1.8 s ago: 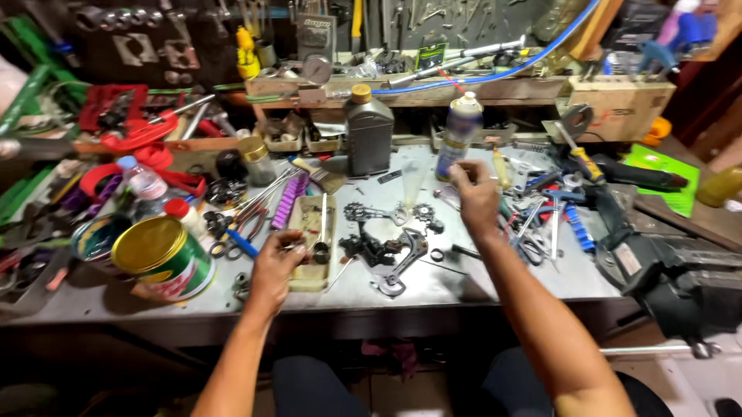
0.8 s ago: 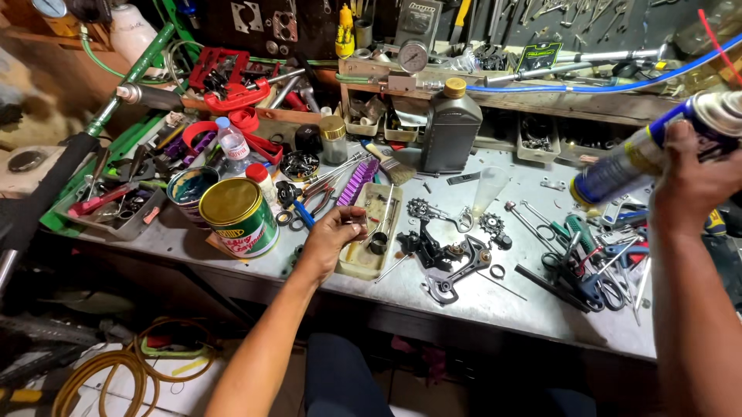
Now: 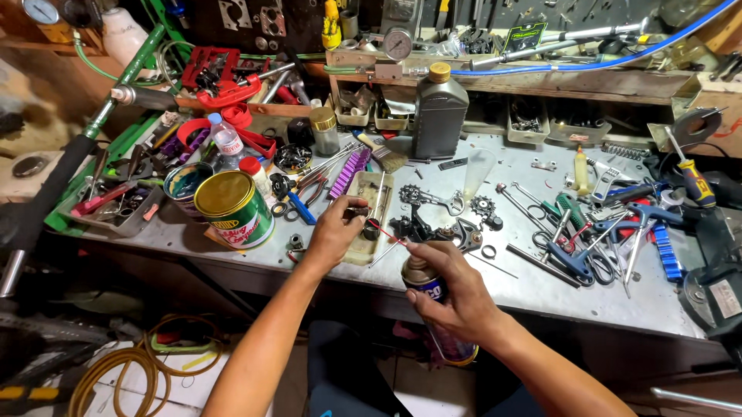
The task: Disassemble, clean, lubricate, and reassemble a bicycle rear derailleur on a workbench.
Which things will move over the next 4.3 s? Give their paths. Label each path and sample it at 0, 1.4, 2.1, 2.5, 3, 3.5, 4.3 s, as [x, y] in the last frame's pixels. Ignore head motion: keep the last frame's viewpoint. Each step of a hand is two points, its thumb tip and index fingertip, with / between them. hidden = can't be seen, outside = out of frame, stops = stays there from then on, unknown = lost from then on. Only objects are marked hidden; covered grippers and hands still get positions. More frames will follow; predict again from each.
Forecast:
blue aerosol lubricant can with red straw: [439, 307] [434, 306] [435, 310] [439, 308] [440, 308] [479, 281] [522, 133]
left hand: [363, 221]/[365, 206] [364, 215]/[357, 202] [371, 220]/[361, 221] [374, 224]/[368, 211] [364, 211]/[365, 207] [370, 213]/[363, 206] [358, 220]/[355, 209]
right hand: [408, 292]/[411, 242] [408, 286]/[414, 243] [414, 286]/[423, 241] [413, 287]/[422, 243] [415, 286]/[423, 243] [472, 262]/[501, 207] [525, 122]/[554, 90]

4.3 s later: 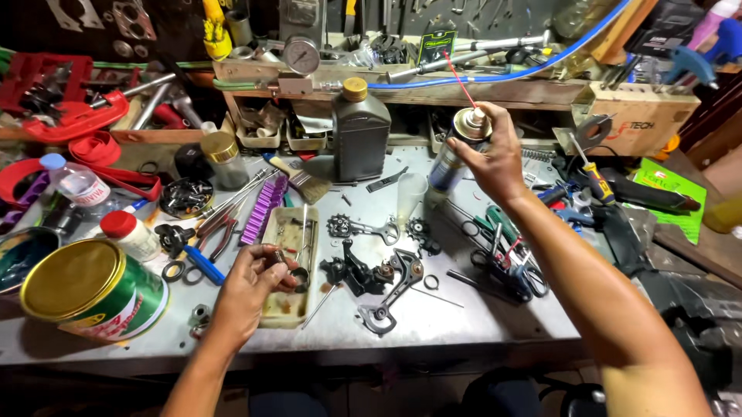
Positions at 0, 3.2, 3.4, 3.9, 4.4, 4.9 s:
blue aerosol lubricant can with red straw: [454, 156] [435, 87] stops
small metal coil spring: [278, 262] outside outside [150, 171] [150, 162] [165, 157]
orange-handled wire brush: hidden outside outside outside [328, 145] [193, 95]
left hand: [282, 268]/[277, 253] outside outside [135, 170]/[161, 168] [132, 162]/[169, 158] [171, 152]/[178, 151]

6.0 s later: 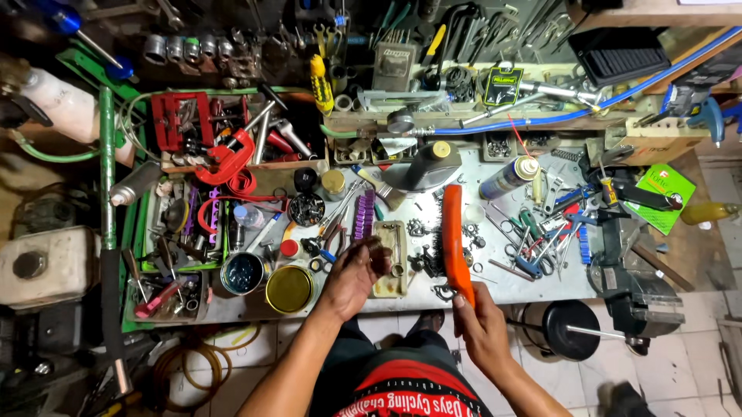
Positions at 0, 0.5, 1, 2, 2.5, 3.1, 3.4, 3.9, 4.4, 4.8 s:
small metal coil spring: [373, 249] [391, 257] [402, 250] [430, 259] [426, 250] [415, 227] [444, 246] [432, 243] [424, 225] [430, 222]
orange-handled wire brush: [456, 246] [434, 240] [428, 236] [477, 216] [453, 235] [451, 265] [493, 210] [484, 214] [463, 250] [473, 251]
left hand: [364, 251]/[378, 242] [395, 263]/[393, 256] [402, 257]/[406, 248] [435, 270]/[436, 245] [431, 255]/[432, 244] [408, 235]/[415, 220] [440, 255]/[449, 234] [438, 250]/[440, 235] [432, 233]/[430, 225] [427, 229]/[426, 218]
right hand: [460, 298]/[454, 293] [443, 287]/[450, 292] [436, 282]/[448, 282] [443, 258]/[455, 252] [463, 280]/[474, 278] [464, 303]/[474, 299] [453, 250]/[463, 248] [461, 250]/[461, 248] [479, 292]/[487, 292] [477, 291]/[484, 289]

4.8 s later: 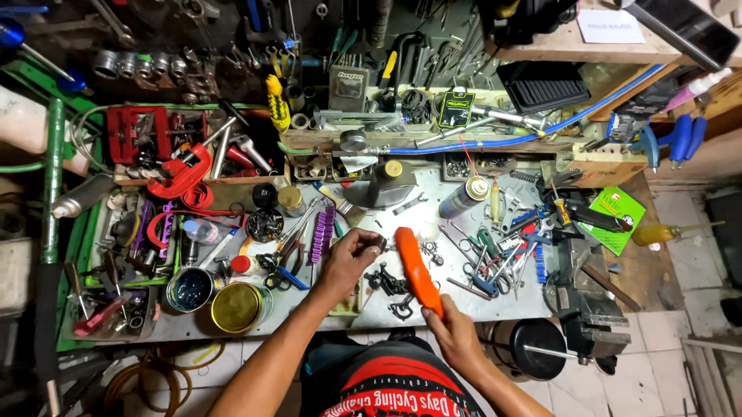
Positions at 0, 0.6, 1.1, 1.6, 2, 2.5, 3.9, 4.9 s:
small metal coil spring: [379, 243] [393, 256] [391, 254] [399, 260] [409, 276] [393, 273] [322, 314] [344, 299]
orange-handled wire brush: [419, 273] [426, 222] [424, 246] [453, 228] [433, 237] [431, 254] [287, 205] [287, 205]
left hand: [375, 251]/[376, 239] [389, 261]/[393, 252] [386, 260]/[388, 252] [394, 266]/[405, 247] [409, 276]/[408, 261] [396, 279]/[383, 263] [330, 313]/[323, 321] [348, 301]/[344, 306]
right hand: [426, 313]/[434, 312] [411, 257]/[415, 264] [433, 285]/[447, 293] [434, 268]/[435, 262] [417, 281]/[418, 268] [448, 291]/[456, 294] [287, 195]/[287, 184] [426, 412]/[424, 408]

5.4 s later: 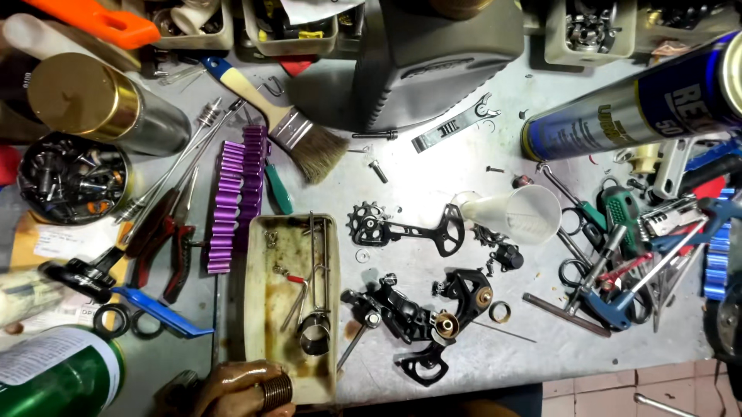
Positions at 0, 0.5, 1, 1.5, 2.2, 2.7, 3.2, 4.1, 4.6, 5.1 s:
small metal coil spring: [275, 392] outside outside outside outside outside outside outside outside outside
left hand: [284, 397]/[278, 365] outside outside outside outside outside outside outside [387, 404]/[389, 385] [402, 413]/[403, 389]

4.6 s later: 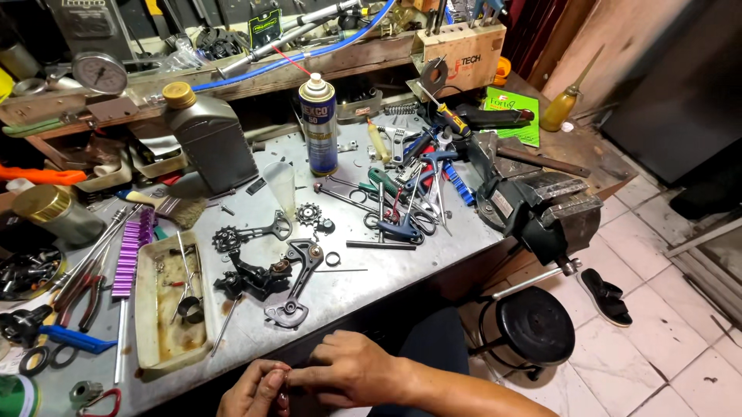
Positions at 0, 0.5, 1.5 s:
right hand: [305, 392]/[285, 379] [308, 391]/[290, 375] [306, 384]/[280, 358]

